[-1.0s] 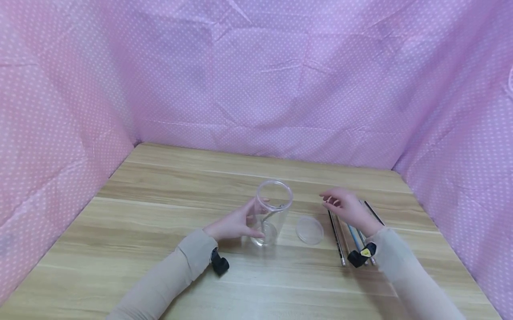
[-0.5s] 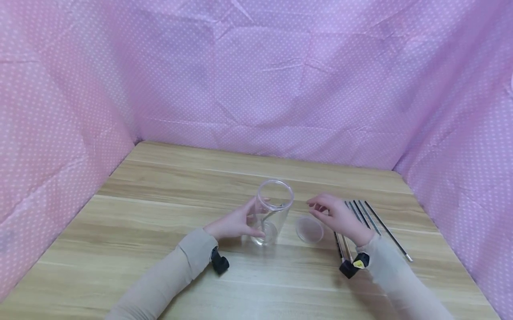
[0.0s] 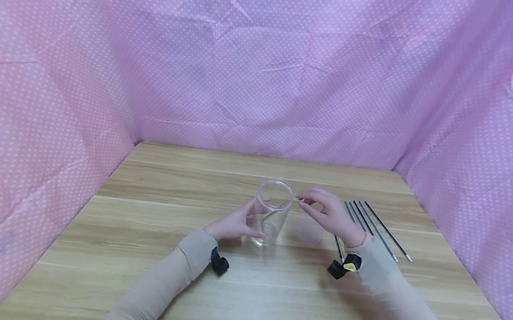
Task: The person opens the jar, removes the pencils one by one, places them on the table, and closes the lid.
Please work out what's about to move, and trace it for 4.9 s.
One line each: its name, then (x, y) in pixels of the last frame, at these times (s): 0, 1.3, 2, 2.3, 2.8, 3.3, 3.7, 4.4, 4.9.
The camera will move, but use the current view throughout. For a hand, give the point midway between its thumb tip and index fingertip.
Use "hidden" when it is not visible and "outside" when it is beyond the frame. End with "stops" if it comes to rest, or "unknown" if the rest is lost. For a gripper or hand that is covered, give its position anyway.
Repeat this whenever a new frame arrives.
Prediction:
yellow wooden pencil: (268, 219) (267, 218) (266, 216) (266, 214) (265, 214) (266, 211) (273, 190) (281, 187) (280, 187)
right hand: (299, 203) (284, 214) (277, 202) (274, 198) (271, 194) (271, 190) (284, 166) (293, 149) (288, 154)

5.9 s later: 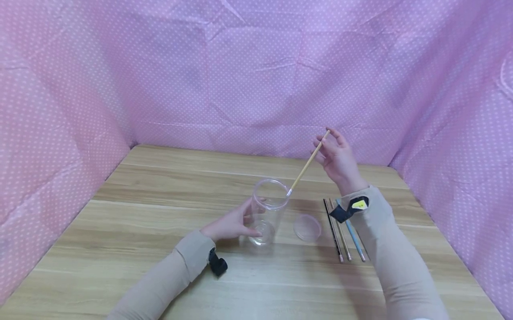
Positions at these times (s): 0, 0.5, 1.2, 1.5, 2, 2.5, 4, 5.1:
yellow wooden pencil: (309, 163) (332, 180) (361, 203) (377, 204) (395, 212) (397, 218) (389, 220) (393, 224)
right hand: (324, 132) (339, 146) (351, 171) (363, 176) (376, 190) (382, 198) (372, 202) (362, 188)

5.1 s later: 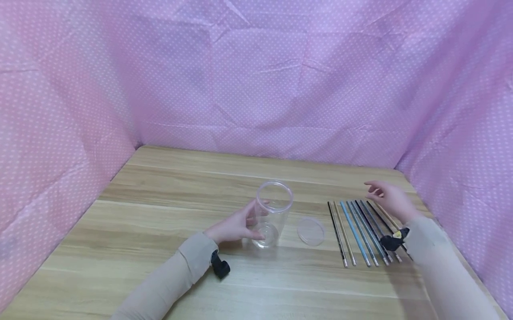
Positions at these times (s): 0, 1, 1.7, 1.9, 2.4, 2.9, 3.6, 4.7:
round clear plastic lid: (310, 231) (310, 231) (310, 231) (310, 231) (309, 230) (309, 230) (307, 229) (313, 199)
right hand: (367, 191) (317, 211) (306, 224) (304, 228) (302, 234) (301, 235) (306, 228) (311, 199)

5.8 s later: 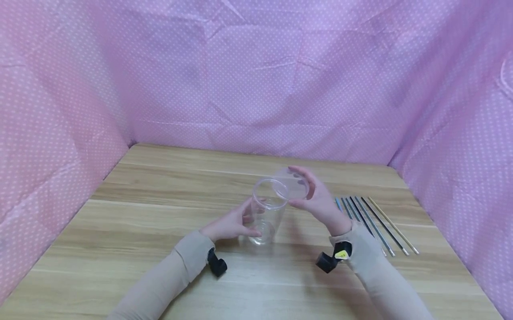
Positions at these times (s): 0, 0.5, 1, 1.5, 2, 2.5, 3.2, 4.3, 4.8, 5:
round clear plastic lid: (291, 184) (276, 190) (272, 190) stops
right hand: (287, 185) (272, 189) (268, 191) (268, 192) (268, 194) (275, 188) (276, 194) (274, 189) (276, 195) (276, 196)

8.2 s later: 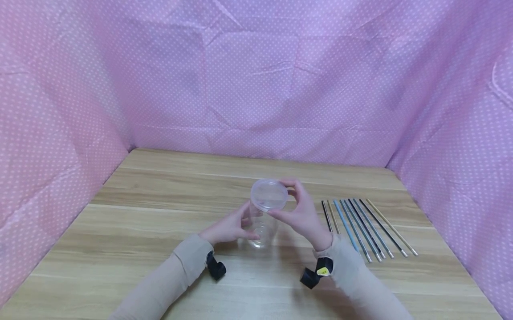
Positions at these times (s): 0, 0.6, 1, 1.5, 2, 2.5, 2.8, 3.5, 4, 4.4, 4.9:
right hand: (272, 199) (272, 189) (271, 190) (271, 193) (271, 196) (270, 191) (272, 192) (273, 198) (275, 191) (271, 190) (272, 196)

